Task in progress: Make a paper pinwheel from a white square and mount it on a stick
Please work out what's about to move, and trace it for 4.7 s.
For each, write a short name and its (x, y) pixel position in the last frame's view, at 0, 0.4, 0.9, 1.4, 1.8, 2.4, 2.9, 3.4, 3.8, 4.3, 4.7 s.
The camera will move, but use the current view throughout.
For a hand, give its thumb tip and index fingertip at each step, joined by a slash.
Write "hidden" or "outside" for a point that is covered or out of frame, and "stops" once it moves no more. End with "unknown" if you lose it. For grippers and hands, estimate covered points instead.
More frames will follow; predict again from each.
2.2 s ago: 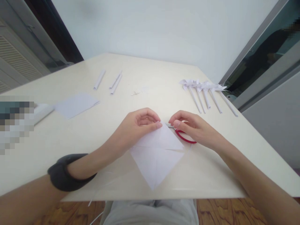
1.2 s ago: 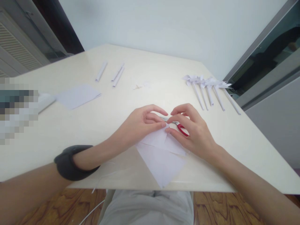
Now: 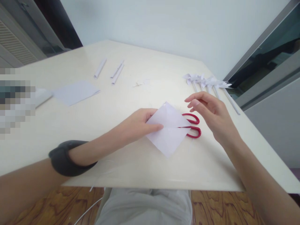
white paper square with diagonal slits (pinwheel head): (167, 128) (166, 121) (164, 124) (164, 123) (165, 124) stops
left hand: (162, 126)/(167, 124) (162, 121)/(168, 114) (167, 121)/(164, 124) (168, 122)/(164, 125) (168, 122)/(163, 127) (168, 126)/(169, 126) (169, 124)/(169, 122) (169, 122)/(167, 124) (169, 122)/(168, 122) (169, 125)/(170, 121) (170, 125)/(170, 119)
right hand: (191, 102)/(186, 104) (185, 113)/(185, 115) (186, 113)/(183, 113) (184, 116)/(185, 110) (185, 116)/(182, 115) (176, 123)/(171, 124) (178, 122)/(169, 122) (183, 120)/(174, 120) (173, 120)/(175, 120) stops

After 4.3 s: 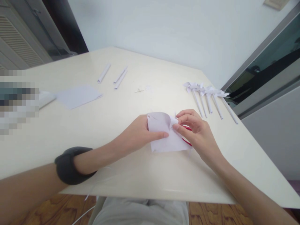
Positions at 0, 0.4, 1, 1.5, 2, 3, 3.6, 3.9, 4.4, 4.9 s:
white paper square with diagonal slits (pinwheel head): (168, 133) (167, 132) (165, 133) (163, 127) (165, 128) (166, 132) (167, 133) (167, 133) (165, 132) (161, 127)
left hand: (170, 133)/(171, 128) (171, 133)/(171, 127) (172, 130)/(171, 125) (168, 125)/(166, 118) (168, 126)/(167, 119) (171, 133)/(171, 125) (171, 134)/(172, 126) (170, 136)/(173, 127) (169, 132)/(171, 124) (166, 125)/(168, 118)
right hand: (175, 126)/(177, 129) (173, 127)/(175, 129) (172, 130)/(175, 130) (187, 122)/(185, 114) (185, 134)/(183, 133) (174, 132)/(178, 133) (173, 133)/(177, 134) (174, 133)/(177, 134) (173, 131)/(174, 129) (160, 157)/(162, 150)

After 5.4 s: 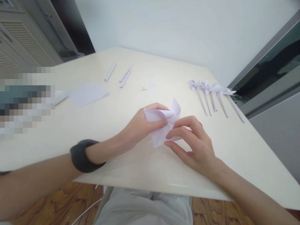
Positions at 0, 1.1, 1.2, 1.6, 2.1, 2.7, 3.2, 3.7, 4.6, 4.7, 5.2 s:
white paper square with diagonal slits (pinwheel head): (165, 124) (167, 122) (167, 123) (168, 123) (169, 123) (169, 124) (169, 125) (167, 122) (175, 118) (177, 117) (181, 120)
left hand: (172, 120)/(171, 114) (171, 122)/(172, 117) (172, 123)/(173, 117) (172, 124)/(173, 118) (170, 126)/(173, 120) (172, 127)/(174, 122) (173, 128)/(175, 122) (171, 124)/(172, 118) (169, 117)/(171, 113) (167, 113)/(168, 110) (168, 119)/(171, 115)
right hand: (168, 142)/(169, 140) (177, 128)/(179, 131) (175, 129)/(178, 132) (174, 129)/(178, 133) (175, 127)/(175, 132) (175, 129)/(177, 135) (176, 131)/(178, 136) (174, 127)/(181, 127) (181, 120)/(179, 124) (183, 119)/(182, 124) (182, 119)/(178, 124)

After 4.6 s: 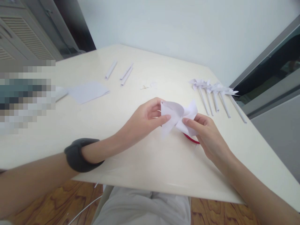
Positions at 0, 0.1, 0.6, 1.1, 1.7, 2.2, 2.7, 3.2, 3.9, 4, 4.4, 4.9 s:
white paper square with diagonal slits (pinwheel head): (177, 117) (179, 116) (183, 119) (181, 118) (180, 120) (181, 123) (179, 123) (179, 121) stops
left hand: (171, 116)/(172, 112) (169, 112)/(170, 109) (169, 118)/(173, 114) (164, 112)/(169, 110) (176, 124)/(174, 124) (179, 130)/(170, 121) (185, 138)/(180, 125) (181, 131)/(183, 124) (178, 123)/(179, 119) (178, 123)/(178, 120) (177, 124)/(177, 123) (176, 124)/(176, 124)
right hand: (183, 120)/(181, 123) (184, 118)/(183, 124) (183, 118)/(179, 124) (184, 119)/(182, 126) (180, 119)/(176, 120) (180, 122)/(178, 122) (179, 125)/(179, 125) (180, 124)/(180, 124) (180, 123)/(177, 119) (180, 124)/(177, 120) (179, 124)/(176, 117) (179, 124)/(176, 117)

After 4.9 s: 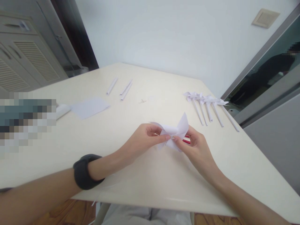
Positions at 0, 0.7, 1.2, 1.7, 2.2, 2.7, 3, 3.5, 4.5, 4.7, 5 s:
white paper square with diagonal slits (pinwheel head): (172, 134) (170, 134) (170, 137) (171, 136) (162, 134) (160, 138) (157, 139) (157, 145) (158, 158) stops
small thin wooden pin: hidden hidden hidden hidden hidden hidden hidden (169, 123) (158, 152) hidden hidden
left hand: (171, 137)/(171, 137) (171, 138)/(172, 137) (171, 138)/(172, 138) (170, 138)/(175, 135) (161, 135)/(166, 135) (161, 132)/(162, 132) (158, 139)/(158, 140) (158, 145)/(150, 144) (157, 155)/(157, 156) stops
right hand: (174, 136)/(171, 129) (173, 138)/(170, 132) (172, 139)/(168, 131) (173, 138)/(169, 133) (176, 119)/(174, 119) (138, 102)/(137, 98) (134, 103)/(134, 99) (170, 120)/(170, 124) (163, 148)/(161, 153) stops

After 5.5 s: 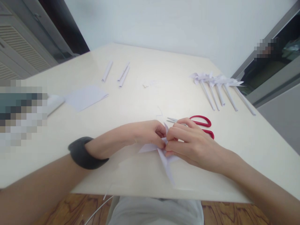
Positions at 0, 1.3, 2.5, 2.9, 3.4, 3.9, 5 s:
white paper square with diagonal slits (pinwheel head): (164, 152) (169, 142) (175, 119) (176, 121) (173, 119) (176, 119) (185, 119)
small thin wooden pin: hidden (171, 138) (177, 123) (177, 122) (177, 120) (178, 120) hidden
left hand: (165, 149)/(165, 150) (169, 140)/(169, 141) (176, 127)/(176, 124) (175, 124)/(173, 120) (176, 121)/(168, 117) (180, 122)/(170, 116) (167, 119)/(170, 114)
right hand: (169, 145)/(170, 151) (176, 138)/(171, 138) (182, 122)/(182, 124) (181, 121)/(180, 119) (181, 120)/(181, 120) (183, 121)/(183, 123) (189, 112)/(189, 117)

